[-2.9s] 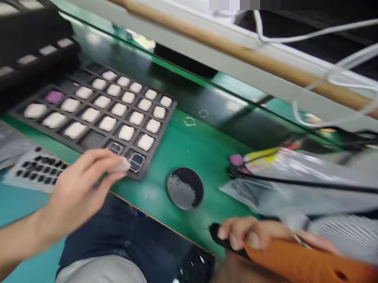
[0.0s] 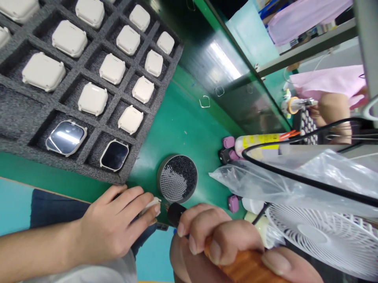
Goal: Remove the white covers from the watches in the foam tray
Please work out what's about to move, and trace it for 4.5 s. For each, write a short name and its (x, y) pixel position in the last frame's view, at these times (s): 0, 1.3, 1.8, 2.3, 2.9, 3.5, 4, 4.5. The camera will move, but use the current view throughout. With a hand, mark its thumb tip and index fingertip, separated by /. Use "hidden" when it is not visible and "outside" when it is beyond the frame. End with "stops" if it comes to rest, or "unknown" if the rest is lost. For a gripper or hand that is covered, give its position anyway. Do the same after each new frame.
orange electric screwdriver: (242, 263) (255, 276) outside outside outside outside outside outside
white smartwatch body: (151, 205) (150, 200) (152, 193) (150, 197) (150, 197) (150, 197) (155, 198) (152, 205)
left hand: (146, 220)/(158, 207) (148, 212)/(156, 202) (171, 237)/(177, 224) (162, 244)/(178, 244) (151, 233)/(169, 231) (170, 244)/(191, 242) (149, 212)/(158, 202) (149, 219)/(158, 208)

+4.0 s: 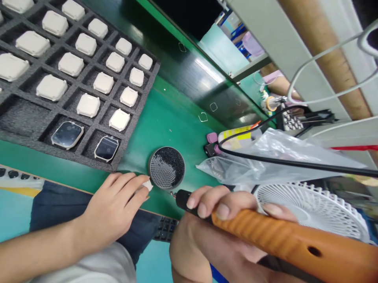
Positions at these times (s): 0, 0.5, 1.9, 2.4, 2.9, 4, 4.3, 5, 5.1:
orange electric screwdriver: (278, 238) (249, 203) hidden (200, 207) (194, 202) (188, 202) (200, 200) (239, 194) (239, 194)
white smartwatch body: (145, 186) (143, 193) (144, 190) (143, 190) (144, 189) (143, 187) (142, 190) (143, 195) (144, 193)
left hand: (141, 198)/(148, 188) (141, 205)/(149, 195) (144, 208)/(149, 192) (143, 207)/(149, 191) (143, 206)/(149, 190) (142, 205)/(149, 190) (143, 206)/(148, 191) (135, 207)/(145, 197) (136, 203)/(147, 195)
right hand: outside/(268, 206) (281, 234)/(236, 182) unknown

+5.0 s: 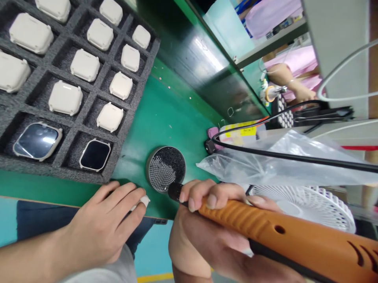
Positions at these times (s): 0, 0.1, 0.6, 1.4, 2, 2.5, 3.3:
orange electric screwdriver: (272, 231) (271, 231) (241, 250) (259, 256) (276, 263) (277, 235) (232, 241)
left hand: (132, 217)/(143, 204) (134, 213)/(145, 203) (138, 215)/(149, 202) (138, 213)/(149, 201) (140, 215)/(149, 201) (140, 219)/(146, 201) (143, 216)/(149, 203)
right hand: outside/(256, 201) outside/(253, 200) outside/(269, 235) unknown

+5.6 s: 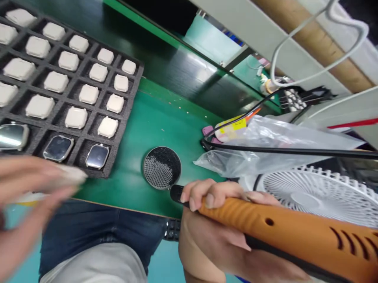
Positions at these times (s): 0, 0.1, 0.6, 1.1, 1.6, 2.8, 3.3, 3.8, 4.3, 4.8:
orange electric screwdriver: (272, 226) (264, 219) (221, 192) (221, 208) (197, 206) (200, 205) (224, 196) (200, 209) (188, 205) (179, 208)
white smartwatch body: hidden (126, 200) (139, 191) (140, 195) stops
right hand: (321, 277)/(250, 193) outside/(243, 190) (251, 221)/(212, 174) (250, 223)/(229, 189) (221, 218)/(200, 191) (224, 224)/(195, 182) (287, 247)/(207, 171) (200, 225)/(190, 178) (214, 215)/(191, 189) (182, 193)/(160, 211)

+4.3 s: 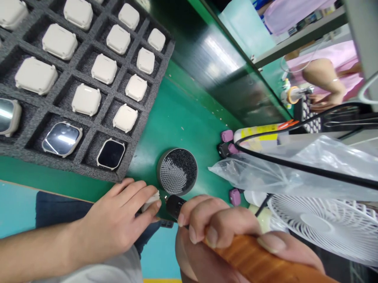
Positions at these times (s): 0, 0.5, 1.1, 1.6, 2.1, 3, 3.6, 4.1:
orange electric screwdriver: (251, 256) (232, 253) (325, 264) (305, 250) (274, 272) hidden (312, 267) (298, 267)
left hand: (151, 215)/(158, 204) (147, 213)/(157, 204) (147, 217)/(158, 206) (143, 213)/(157, 205) (147, 215)/(159, 204) (147, 212)/(157, 204) (149, 213)/(157, 201) (148, 216)/(158, 204)
right hand: (292, 281)/(270, 245) (237, 233)/(196, 243) unknown

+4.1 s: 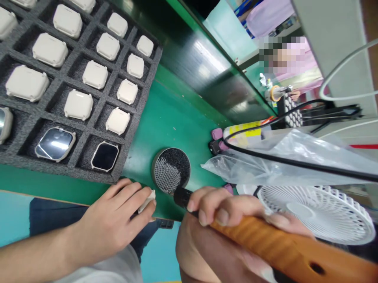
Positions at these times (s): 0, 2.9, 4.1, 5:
orange electric screwdriver: (272, 244) hidden (282, 260) (237, 243)
white smartwatch body: hidden (64, 176) (144, 198) (144, 198)
left hand: (145, 215)/(154, 202) (56, 198)/(61, 169) (139, 210)/(152, 199) (140, 209)/(151, 199)

